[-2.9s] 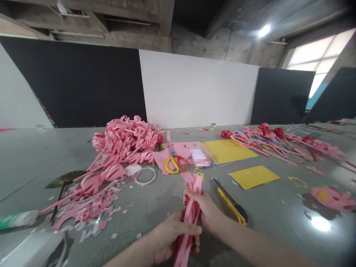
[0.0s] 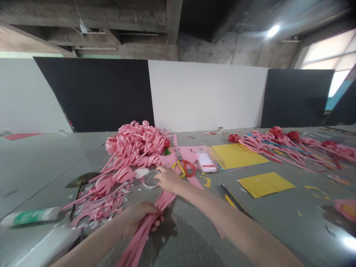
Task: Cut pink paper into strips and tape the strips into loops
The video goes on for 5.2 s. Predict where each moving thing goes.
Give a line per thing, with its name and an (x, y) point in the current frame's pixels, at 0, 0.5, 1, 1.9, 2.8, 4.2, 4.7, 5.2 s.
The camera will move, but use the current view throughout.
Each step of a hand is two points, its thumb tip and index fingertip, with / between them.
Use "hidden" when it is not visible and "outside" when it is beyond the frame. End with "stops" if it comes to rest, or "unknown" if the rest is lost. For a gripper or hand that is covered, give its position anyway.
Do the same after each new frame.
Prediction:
bundle of thin pink paper strips: hidden (131, 222) (126, 227) (129, 223) stops
wide folded pink paper piece: (196, 184) (196, 184) (196, 184) (210, 200) (192, 206) (191, 210) stops
right hand: (158, 183)/(155, 182) (154, 177)/(154, 180) (183, 185)/(181, 180) (215, 205)/(206, 200) (205, 205)/(199, 204) (201, 210)/(205, 214) stops

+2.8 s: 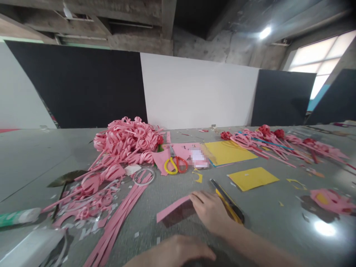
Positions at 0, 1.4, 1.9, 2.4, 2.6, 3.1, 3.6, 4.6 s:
left hand: outside/(224, 263) (172, 208)/(170, 212) (172, 207)/(170, 211) (174, 210)/(173, 211) (174, 214)/(176, 214) (175, 209)/(176, 213) (174, 208)/(172, 215) (164, 210)/(158, 210)
right hand: (196, 200)/(190, 199) (192, 205)/(195, 209) (193, 204)/(196, 207) (192, 206)/(195, 207) (187, 211)/(188, 210) (188, 208)/(193, 210) (190, 207)/(197, 210) (188, 208)/(196, 209)

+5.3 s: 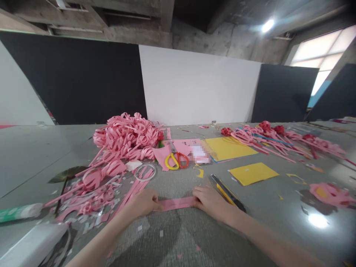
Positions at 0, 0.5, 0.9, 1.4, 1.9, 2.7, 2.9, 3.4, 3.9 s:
left hand: (160, 206)/(153, 209) (155, 203)/(146, 206) (186, 224)/(189, 202) (198, 233)/(187, 202) (200, 239)/(188, 203) (199, 250)/(193, 205) unknown
right hand: (190, 204)/(196, 203) (190, 205)/(197, 203) (190, 202)/(197, 203) (193, 200)/(196, 202) (192, 202)/(196, 201) (195, 201)/(200, 203) (196, 204)/(203, 201) (196, 204)/(203, 201) (191, 206)/(187, 207)

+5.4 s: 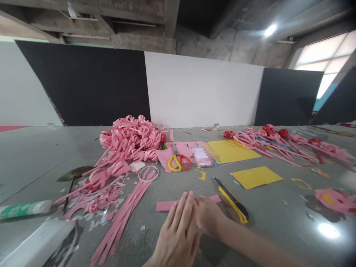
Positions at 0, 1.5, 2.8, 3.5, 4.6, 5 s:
wide folded pink paper piece: (188, 202) (181, 202) (179, 206) (179, 206) (186, 204) (185, 204)
right hand: (193, 211)/(186, 206) (199, 202)/(203, 204) (206, 201)/(211, 196) (215, 195)/(212, 192) (199, 208)/(194, 209) (196, 209)/(191, 210)

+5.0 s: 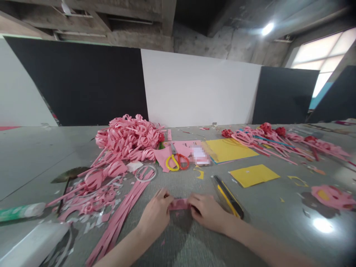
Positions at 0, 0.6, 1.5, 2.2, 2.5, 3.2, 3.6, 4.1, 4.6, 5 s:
left hand: (162, 208)/(174, 210) (182, 210)/(184, 212) (169, 211)/(165, 214) (148, 212)/(147, 212) (144, 195)/(148, 197) (189, 231)/(189, 211) stops
right hand: (194, 208)/(189, 209) (194, 210)/(190, 209) (195, 209)/(189, 209) (195, 209)/(190, 211) (194, 209)/(190, 211) (191, 204)/(190, 203) (202, 203)/(195, 198) (208, 202)/(199, 196) (219, 200)/(204, 194) (220, 197)/(204, 194)

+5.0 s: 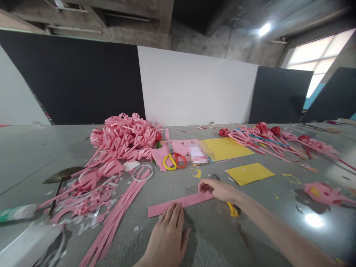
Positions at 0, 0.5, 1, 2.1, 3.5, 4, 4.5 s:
wide folded pink paper piece: (181, 202) (190, 220) (183, 209) (178, 212) (182, 214) (171, 214) (171, 215)
yellow and black utility knife: (230, 205) (230, 205) (230, 205) (230, 205) (213, 181) (209, 184) (208, 184)
left hand: (187, 229)/(186, 210) (193, 238)/(194, 226) (182, 226)/(184, 226) (170, 233)/(178, 219) (207, 243)/(205, 215) (195, 233)/(194, 214) (193, 232)/(194, 214)
right hand: (217, 195)/(201, 192) (204, 193)/(194, 195) (191, 212)/(186, 212) (185, 224)/(181, 213) (220, 186)/(219, 185) (218, 191)/(205, 179) (212, 185)/(203, 179)

